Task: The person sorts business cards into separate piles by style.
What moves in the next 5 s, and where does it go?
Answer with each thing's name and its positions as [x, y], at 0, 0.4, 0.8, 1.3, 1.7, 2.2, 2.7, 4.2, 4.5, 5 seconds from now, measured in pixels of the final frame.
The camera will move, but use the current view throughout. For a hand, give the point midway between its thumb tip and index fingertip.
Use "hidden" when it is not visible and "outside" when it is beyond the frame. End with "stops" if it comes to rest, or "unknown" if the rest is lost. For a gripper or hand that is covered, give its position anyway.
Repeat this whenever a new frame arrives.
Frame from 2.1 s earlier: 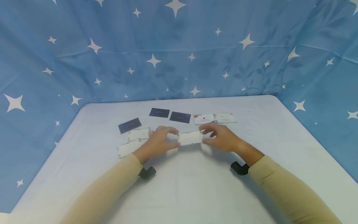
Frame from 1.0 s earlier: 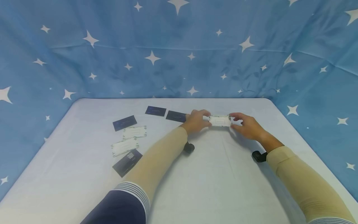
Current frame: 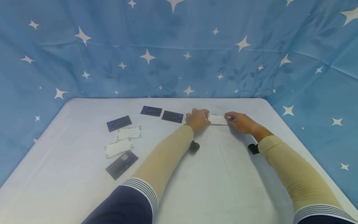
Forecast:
white card with green leaf border: [119, 148] [119, 148] [119, 148] [119, 148] [119, 148] [119, 148] [119, 148] [128, 142] [141, 138] [169, 126]
left hand: [213, 117] [213, 118] [213, 118] [213, 118] [198, 115] [165, 123] [131, 135] [123, 143] [133, 139] [161, 125]
right hand: [230, 118] [228, 119] [228, 118] [226, 115] [213, 115] [182, 123] [153, 132] [144, 137] [156, 133] [182, 122]

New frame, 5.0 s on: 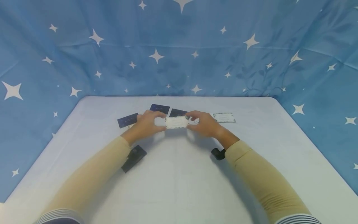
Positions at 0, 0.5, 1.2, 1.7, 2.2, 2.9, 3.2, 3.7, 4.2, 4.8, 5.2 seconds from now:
white card with green leaf border: [177, 123] [205, 114] [224, 114] [225, 115] [225, 117] stops
white card with green leaf border: [131, 127] [131, 127] [131, 127] [131, 127] [131, 127] [131, 127] [131, 127] [131, 127] [131, 127] [137, 131] [138, 130]
left hand: [169, 122] [198, 113] [218, 115] [219, 116] [219, 117] [210, 115] [197, 116] [167, 118] [140, 125] [136, 129] [139, 129]
right hand: [189, 120] [217, 111] [236, 112] [237, 114] [236, 116] [222, 113] [204, 114] [177, 119] [158, 125] [150, 128] [151, 127]

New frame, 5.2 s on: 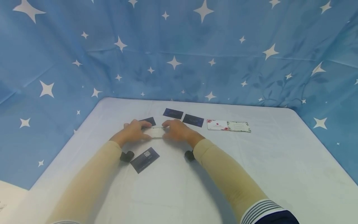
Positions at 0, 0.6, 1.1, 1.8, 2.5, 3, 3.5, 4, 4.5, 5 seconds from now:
white card with green leaf border: [154, 133] [177, 129] [207, 126] [237, 123] [240, 125] stops
left hand: [153, 131] [172, 130] [201, 125] [230, 122] [234, 124] [234, 124] [224, 124] [200, 123] [191, 118] [190, 119]
right hand: [166, 130] [189, 127] [219, 124] [250, 122] [253, 124] [252, 124] [240, 124] [218, 125] [202, 121] [202, 121]

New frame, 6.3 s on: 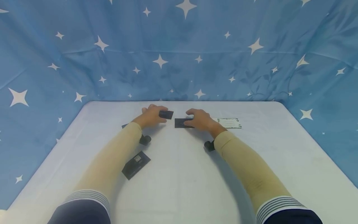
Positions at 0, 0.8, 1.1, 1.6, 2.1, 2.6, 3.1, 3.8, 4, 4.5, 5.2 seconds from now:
dark navy business card: [164, 114] [161, 113] [162, 114] [162, 114] [163, 117] [163, 115] [178, 116] [186, 122] stops
left hand: [169, 115] [159, 112] [160, 112] [159, 112] [160, 117] [160, 114] [174, 115] [182, 122] [182, 122] [177, 121] [152, 140]
right hand: [187, 117] [172, 114] [172, 114] [173, 114] [174, 116] [173, 116] [188, 116] [196, 123] [196, 123] [192, 123] [153, 150]

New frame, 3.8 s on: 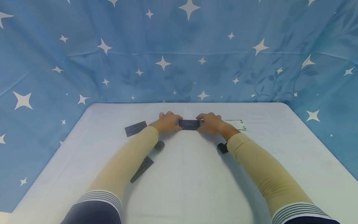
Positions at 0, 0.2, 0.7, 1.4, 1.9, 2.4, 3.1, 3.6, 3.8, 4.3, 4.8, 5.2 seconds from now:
dark business card with QR code: [142, 169] [142, 169] [142, 169] [142, 169] [137, 166] [148, 146] [165, 137] [183, 126] [188, 123] stops
left hand: [185, 124] [185, 124] [180, 123] [155, 142] [150, 146] [149, 146] [159, 137] [178, 125] [183, 122] stops
right hand: [200, 125] [200, 124] [195, 125] [155, 153] [148, 159] [159, 143] [176, 135] [193, 125] [197, 123] stops

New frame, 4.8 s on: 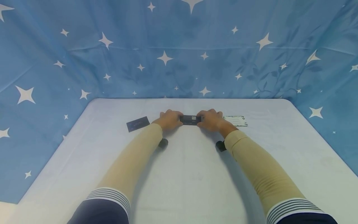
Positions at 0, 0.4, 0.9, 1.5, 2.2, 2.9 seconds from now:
dark navy business card: [138, 124] [138, 124] [138, 124] [135, 123] [153, 122] [185, 118]
left hand: [185, 119] [184, 117] [163, 118] [133, 123] [152, 123] [181, 119]
right hand: [200, 120] [199, 118] [182, 119] [158, 123] [163, 121] [192, 118]

